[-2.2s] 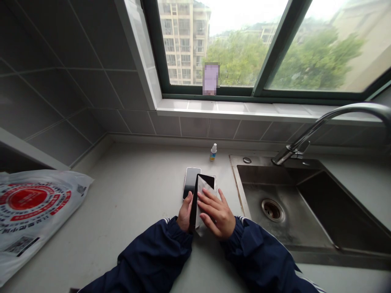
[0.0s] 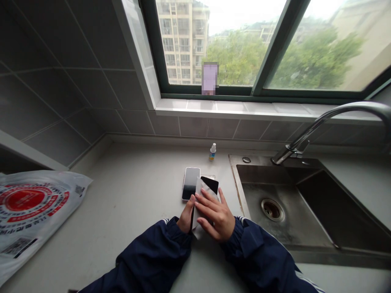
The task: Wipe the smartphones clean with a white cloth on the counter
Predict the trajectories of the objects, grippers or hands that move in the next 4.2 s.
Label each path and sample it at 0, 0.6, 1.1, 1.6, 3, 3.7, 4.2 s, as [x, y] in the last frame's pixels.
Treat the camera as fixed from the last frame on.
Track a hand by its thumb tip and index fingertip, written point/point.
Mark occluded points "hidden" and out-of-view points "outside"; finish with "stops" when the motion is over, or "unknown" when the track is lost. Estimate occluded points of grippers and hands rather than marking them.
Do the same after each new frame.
black smartphone: [205, 203] [205, 205] [205, 205] hidden [206, 201] [210, 200] [209, 195]
white cloth: [202, 203] [203, 203] [206, 196] [201, 207] [214, 199] [212, 200] [212, 196]
right hand: [201, 218]/[195, 203] [203, 212]/[197, 199] [206, 205]/[203, 188] [200, 221]/[193, 207] [214, 196]/[214, 184] [214, 191]/[210, 195] [212, 189]/[214, 194]

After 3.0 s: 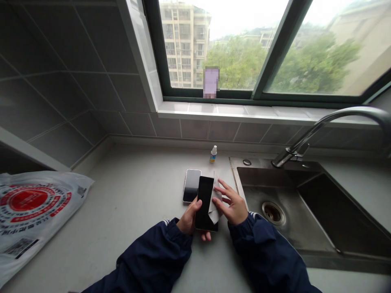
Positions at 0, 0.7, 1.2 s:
left hand: [200, 199]/[210, 196] [208, 204]/[209, 195] [209, 213]/[213, 204]
right hand: [215, 198]/[215, 186] [216, 193]/[211, 198] [213, 191]/[215, 197]

